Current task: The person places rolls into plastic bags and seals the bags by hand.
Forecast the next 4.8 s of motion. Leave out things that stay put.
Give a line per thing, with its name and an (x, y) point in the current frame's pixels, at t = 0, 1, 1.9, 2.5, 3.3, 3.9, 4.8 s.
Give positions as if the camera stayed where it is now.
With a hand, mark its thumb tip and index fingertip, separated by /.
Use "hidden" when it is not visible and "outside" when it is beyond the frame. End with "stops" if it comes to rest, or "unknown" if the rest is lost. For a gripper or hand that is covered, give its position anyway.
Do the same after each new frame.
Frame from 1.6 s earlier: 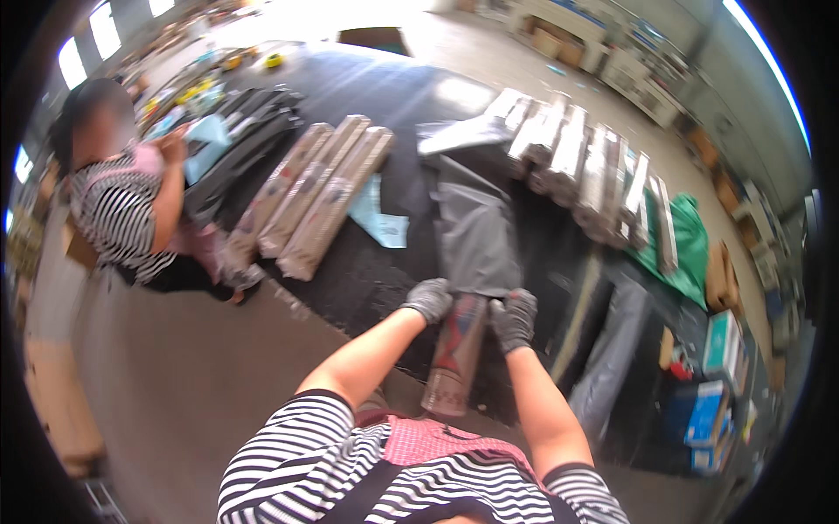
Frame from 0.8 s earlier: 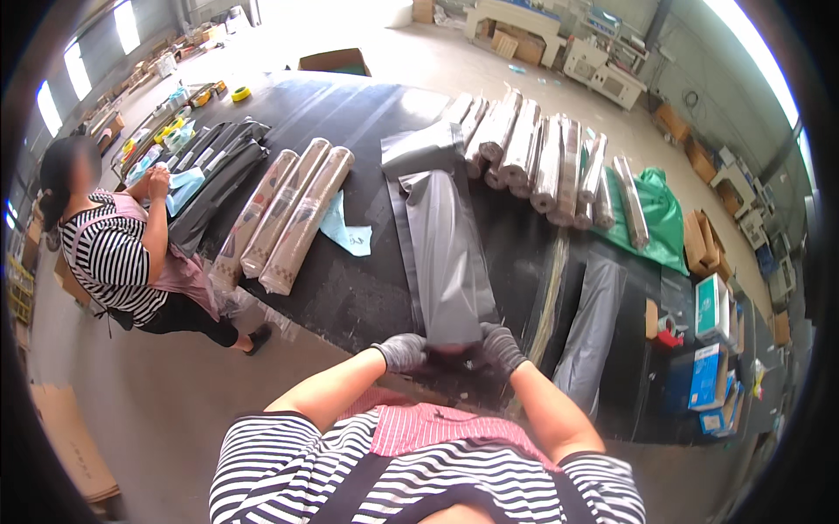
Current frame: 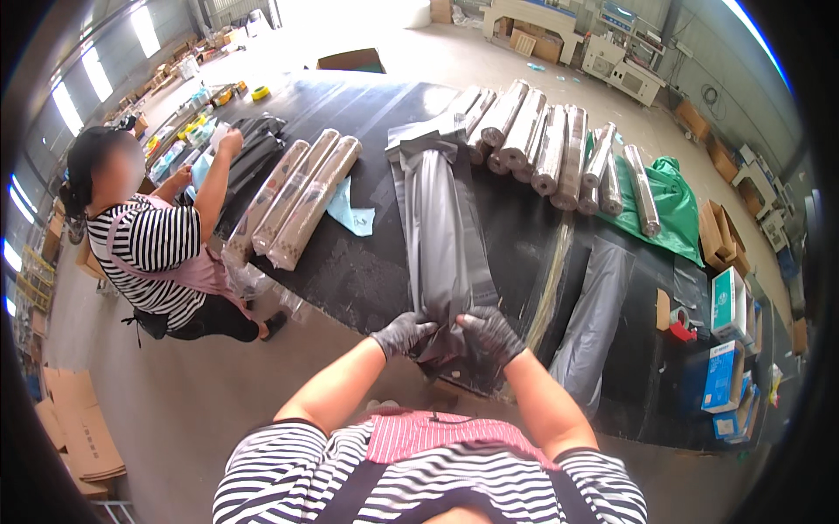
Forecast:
gray plastic mailer bag: (439, 249) (441, 293) (441, 300) (437, 300) (438, 301) (437, 292) (433, 255)
left hand: (437, 329)/(436, 333) (414, 402)/(414, 404) (411, 440)/(415, 436) (410, 439)/(410, 437) (412, 441)/(410, 440) (403, 350)/(431, 335) (422, 330)/(423, 314)
right hand: (461, 320)/(457, 326) (481, 413)/(483, 418) (419, 430)/(421, 425) (439, 437)/(443, 437) (434, 438)/(438, 436) (513, 421)/(517, 409) (480, 316)/(478, 307)

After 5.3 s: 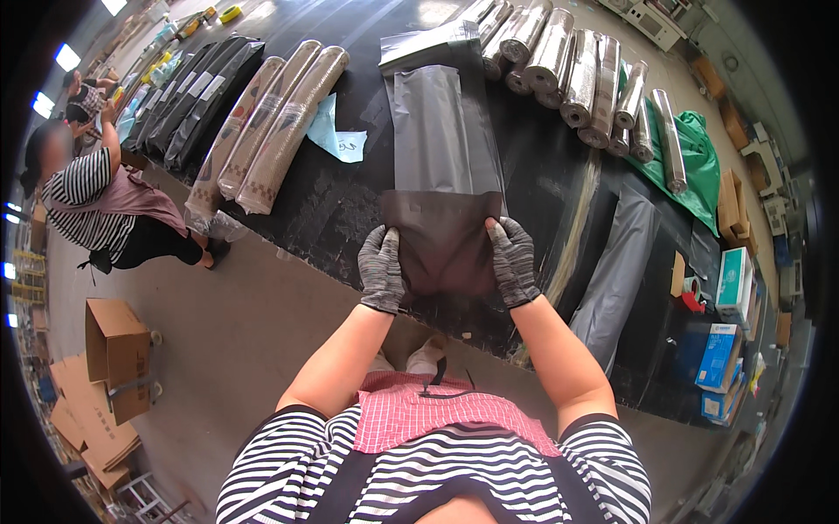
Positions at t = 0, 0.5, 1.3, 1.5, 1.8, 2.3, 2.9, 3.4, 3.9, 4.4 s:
gray plastic mailer bag: (437, 177) (440, 179) (495, 189) (561, 226) (573, 248) (577, 259) (589, 258) stops
patterned mat roll: (290, 128) (290, 128) (290, 128) (290, 128) (290, 128) (290, 128) (298, 122) (301, 125) (461, 224) (427, 305)
gray plastic mailer bag: (433, 150) (433, 150) (433, 150) (433, 150) (433, 150) (433, 150) (433, 150) (433, 150) (433, 150) (422, 133)
left hand: (392, 224)/(396, 224) (411, 222)/(400, 221) (474, 326)/(479, 260) (518, 337)/(539, 285) (526, 341)/(547, 302) (545, 358)/(574, 329) (292, 165)/(266, 137) (284, 145)/(302, 132) (393, 241)/(402, 223) (399, 218)/(400, 220)
right hand: (489, 221)/(486, 223) (485, 215)/(489, 217) (482, 267)/(530, 255) (550, 286)/(593, 284) (565, 286)/(602, 282) (597, 322)/(629, 313) (477, 228)/(499, 211) (442, 206)/(464, 185) (455, 249)/(479, 206) (428, 371)/(465, 324)

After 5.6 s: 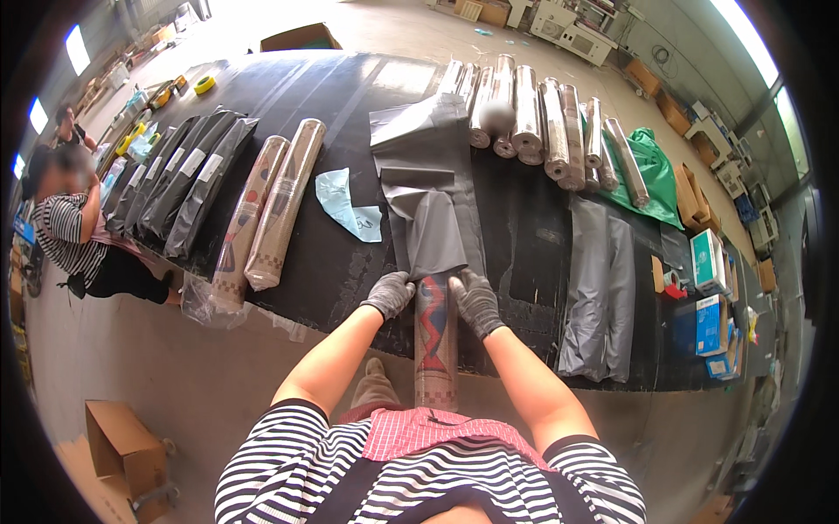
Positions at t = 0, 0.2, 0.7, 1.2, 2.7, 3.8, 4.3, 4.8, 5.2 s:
gray plastic mailer bag: (430, 210) (431, 218) (438, 289) (444, 292) (442, 306) (441, 298) (431, 236) (426, 234) (424, 226)
left hand: (412, 287)/(409, 282) (411, 288)/(407, 284) (424, 400)/(421, 399) (426, 392)/(431, 392) (434, 437)/(433, 429) (425, 360)/(451, 348) (415, 304)/(420, 304) (413, 276)/(408, 286) (437, 285)/(421, 256)
right hand: (451, 282)/(467, 270) (460, 274)/(464, 272) (461, 402)/(460, 394) (501, 385)/(485, 378) (442, 430)/(441, 421) (501, 366)/(494, 357) (485, 294)/(481, 295) (466, 259)/(469, 272) (422, 257)/(454, 226)

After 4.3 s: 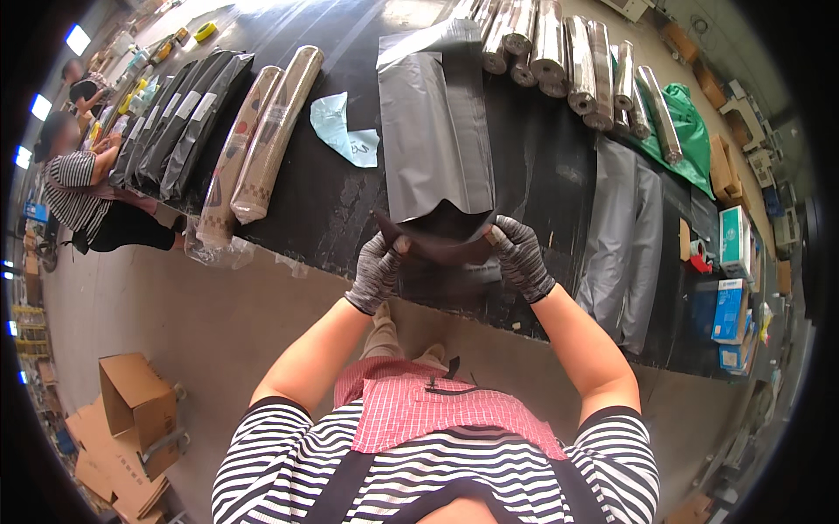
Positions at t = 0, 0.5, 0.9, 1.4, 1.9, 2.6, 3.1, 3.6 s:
gray plastic mailer bag: (425, 157) (427, 160) (425, 151) (478, 173) (561, 216) (576, 222) stops
patterned mat roll: (275, 132) (275, 132) (275, 132) (275, 132) (275, 132) (275, 124) (335, 112) (506, 267)
gray plastic mailer bag: (468, 124) (468, 124) (468, 124) (468, 124) (468, 124) (468, 124) (468, 124) (431, 153)
left hand: (403, 235)/(411, 235) (410, 205)/(405, 216) (437, 216)/(420, 183) (484, 282)/(471, 216) (517, 326)/(525, 284) (286, 171)/(259, 131) (317, 167)/(346, 137) (420, 258)/(420, 242)
right hand: (486, 228)/(482, 228) (471, 188)/(475, 204) (420, 184)/(457, 150) (474, 221)/(506, 208) (559, 242)/(594, 234) (461, 235)/(481, 212) (389, 152)/(390, 150) (499, 318)/(521, 270)

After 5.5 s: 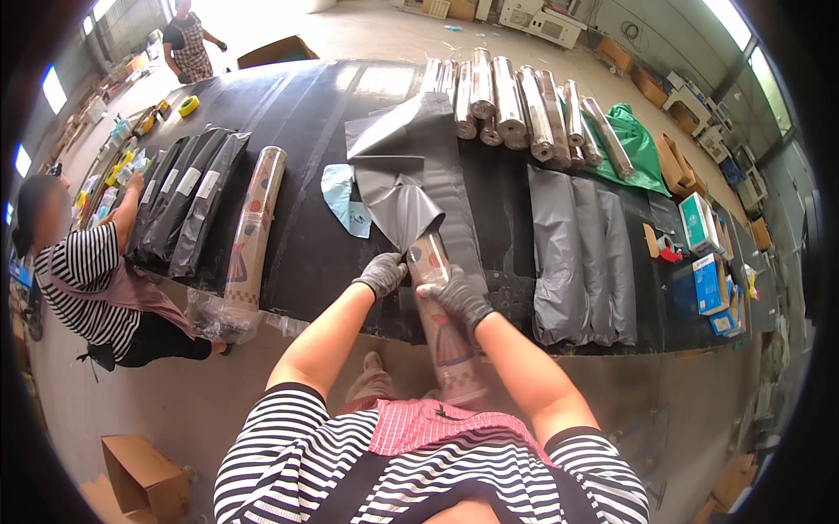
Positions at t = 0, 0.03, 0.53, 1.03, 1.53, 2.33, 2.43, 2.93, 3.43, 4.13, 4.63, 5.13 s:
patterned mat roll: (440, 308) (449, 309) (426, 297) (448, 370) hidden hidden hidden hidden hidden hidden hidden hidden
gray plastic mailer bag: (400, 190) (417, 190) (407, 202) (435, 255) (439, 259) (432, 258) (432, 263) (439, 276) (442, 282) (437, 282) (436, 267) (429, 214)
left hand: (418, 269)/(419, 267) (418, 267)/(418, 265) (400, 263)/(399, 264) (427, 363)/(433, 362) (429, 335)/(425, 348) (433, 341)/(423, 346) (436, 340)/(434, 347) (434, 401)/(432, 397) (441, 415)/(441, 409) (409, 359)/(429, 329) (420, 344)/(444, 324) (403, 234)/(408, 250)
right hand: (434, 291)/(459, 271) (430, 289)/(458, 271) (442, 245)/(445, 246) (468, 364)/(465, 363) (490, 327)/(480, 332) (486, 333)/(487, 339) (489, 333)/(489, 340) (509, 370)/(511, 363) (439, 406)/(439, 400) (530, 400)/(538, 393) (493, 329)/(486, 322) (478, 228)/(479, 235)

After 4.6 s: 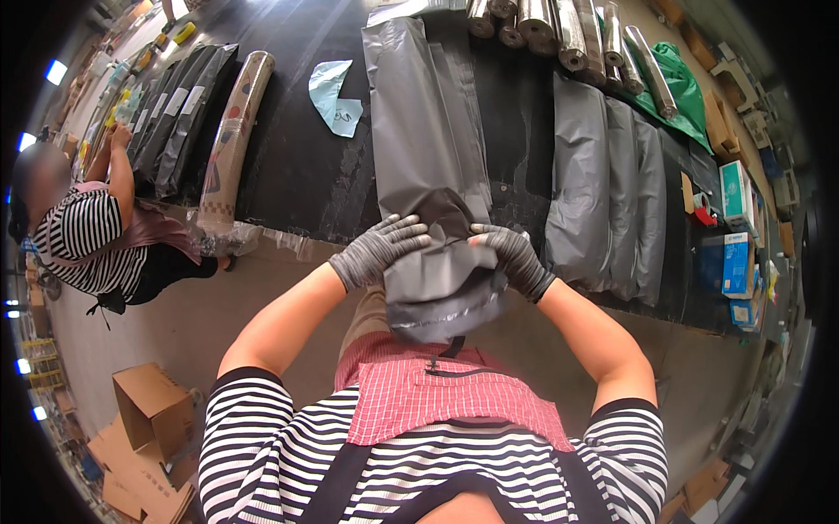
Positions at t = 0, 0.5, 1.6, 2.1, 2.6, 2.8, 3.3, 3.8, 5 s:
gray plastic mailer bag: (422, 170) (418, 109) (465, 137) (539, 163) stops
patterned mat roll: (232, 138) (232, 138) (232, 138) (232, 138) (236, 127) (229, 138) (349, 97) (480, 247) (464, 311)
gray plastic mailer bag: (467, 124) (467, 124) (467, 124) (467, 124) (467, 124) (467, 124) (467, 124) (412, 122) (408, 112)
left hand: (399, 260)/(428, 239) (380, 129)/(389, 150) (465, 242)/(457, 178) (481, 233)/(489, 208) (249, 162)/(218, 146) (234, 158)/(221, 145) (350, 152)/(345, 114) (418, 248)/(422, 221) (396, 227)/(390, 213)
right hand: (484, 250)/(476, 239) (473, 125)/(477, 134) (467, 186)/(504, 171) (538, 188)/(575, 176) (451, 219)/(459, 188) (456, 231)/(455, 209) (390, 160)/(408, 130) (479, 315)/(508, 263) (479, 353)/(474, 306)

